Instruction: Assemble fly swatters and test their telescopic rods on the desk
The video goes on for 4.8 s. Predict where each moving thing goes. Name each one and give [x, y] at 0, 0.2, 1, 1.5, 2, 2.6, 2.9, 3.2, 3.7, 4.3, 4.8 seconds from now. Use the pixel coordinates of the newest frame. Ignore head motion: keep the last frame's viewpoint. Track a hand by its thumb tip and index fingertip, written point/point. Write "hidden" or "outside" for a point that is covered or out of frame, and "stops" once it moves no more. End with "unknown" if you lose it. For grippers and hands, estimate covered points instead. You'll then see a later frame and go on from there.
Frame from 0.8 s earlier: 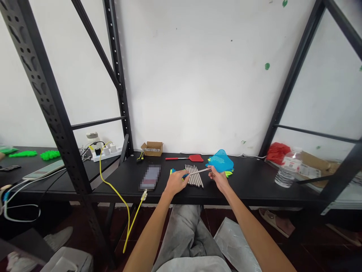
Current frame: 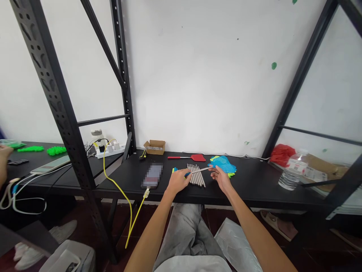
left hand: [191, 174]/[192, 173] [191, 174]/[192, 173] [191, 175]/[191, 174] [190, 175]/[191, 174] [190, 176]/[192, 173] [190, 176]/[194, 172] [191, 176]/[194, 172] [192, 175]/[192, 171] [188, 170]/[186, 176] stops
right hand: [216, 166]/[211, 166] [216, 166]/[211, 166] [215, 167]/[210, 167] [212, 167]/[207, 168] [212, 167]/[208, 169] [214, 167]/[209, 169] [214, 167]/[210, 169] [219, 165]/[217, 167] [222, 166]/[221, 167] [220, 166]/[218, 168] [219, 166]/[217, 169]

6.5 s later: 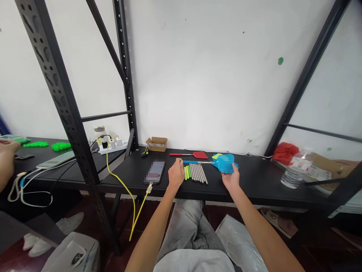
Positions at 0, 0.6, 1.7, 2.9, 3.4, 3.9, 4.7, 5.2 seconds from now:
blue fly swatter: [206, 162] [203, 164] [200, 162] [185, 157] [186, 155] [189, 154] [188, 157] [188, 157]
left hand: [182, 162]/[183, 164] [180, 161]/[179, 164] [184, 164]/[185, 161] [181, 163]/[180, 158] [180, 160]/[180, 159] [180, 153]/[181, 154] [186, 166]/[182, 161] [175, 163]/[177, 161]
right hand: [232, 163]/[230, 163] [225, 162]/[225, 162] [223, 164]/[223, 162] [220, 164]/[219, 162] [220, 164]/[218, 162] [219, 164]/[218, 162] [213, 166]/[211, 167] [203, 172]/[205, 173]

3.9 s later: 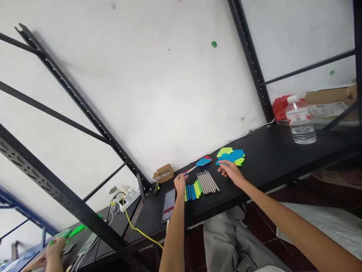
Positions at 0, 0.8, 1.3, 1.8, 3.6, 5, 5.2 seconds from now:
silver telescopic rod: [213, 181] [213, 181] [213, 181] [210, 177] [217, 168] [207, 178] [205, 182]
left hand: [183, 174]/[186, 174] [193, 184]/[190, 180] [182, 187]/[184, 184] [182, 190]/[182, 185] [192, 191]/[192, 183] [197, 190]/[197, 185] [198, 191]/[198, 186]
right hand: [220, 165]/[219, 163] [216, 171]/[215, 172] [212, 180]/[216, 180] [212, 179]/[217, 181] [216, 167]/[216, 169] [212, 173]/[212, 173] [211, 176]/[210, 175]

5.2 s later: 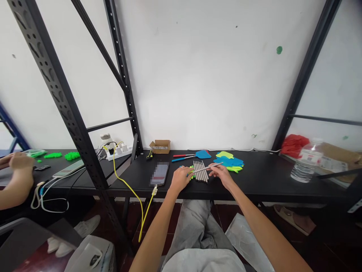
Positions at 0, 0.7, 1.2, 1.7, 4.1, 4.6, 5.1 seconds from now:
silver telescopic rod: [204, 169] [203, 168] [204, 167] [204, 167] [195, 161] stops
left hand: [194, 173]/[195, 170] [193, 172]/[193, 168] [193, 172]/[193, 170] [191, 173]/[192, 169] [189, 168]/[190, 166] stops

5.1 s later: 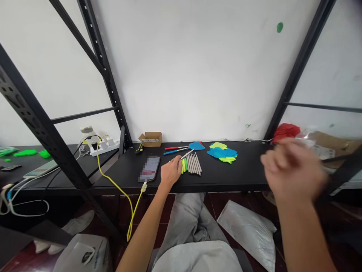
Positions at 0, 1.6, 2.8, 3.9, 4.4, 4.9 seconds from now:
silver telescopic rod: [187, 154] [187, 154] [191, 163] stops
lime green swatter head: [218, 146] [223, 141] [209, 155] stops
left hand: [180, 161]/[181, 159] [180, 162]/[181, 160] [187, 166]/[183, 166] stops
right hand: [266, 140]/[260, 139] [230, 142]/[231, 141] [205, 159]/[204, 159] [204, 160]/[203, 159] [203, 161]/[201, 160] [203, 161]/[200, 161]

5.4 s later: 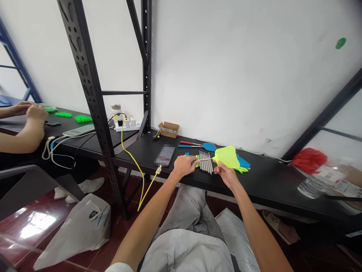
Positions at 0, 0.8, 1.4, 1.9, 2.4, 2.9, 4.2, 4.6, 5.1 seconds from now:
silver telescopic rod: [205, 159] [205, 160] [205, 159] [208, 159] [207, 159] [208, 158] [199, 146] stops
lime green handle grip: [195, 161] [196, 161] [196, 161] [196, 161] [196, 161] [197, 158] [192, 147] stops
lime green swatter head: [226, 156] [226, 156] [225, 155] [231, 157] [227, 158] [227, 156] [212, 145] stops
silver telescopic rod: [211, 163] [211, 163] [211, 163] [211, 163] [211, 163] [211, 163] [211, 163] [211, 163] [218, 159]
blue handle grip: hidden hidden hidden hidden hidden hidden [184, 160] [186, 157] [189, 153]
left hand: [199, 161]/[196, 162] [200, 161]/[196, 162] [201, 161]/[197, 161] [201, 162]/[199, 160] [199, 162]/[199, 160] [198, 160]/[200, 157] [188, 151]/[187, 149] [188, 157]/[186, 157] [190, 154]/[191, 150]
right hand: [219, 162]/[214, 161] [218, 162]/[213, 161] [227, 158]/[226, 164] [237, 158]/[236, 169] [229, 158]/[232, 169] [220, 159]/[217, 166] [215, 162]/[214, 164] [212, 165]/[213, 168] [217, 159]/[216, 163]

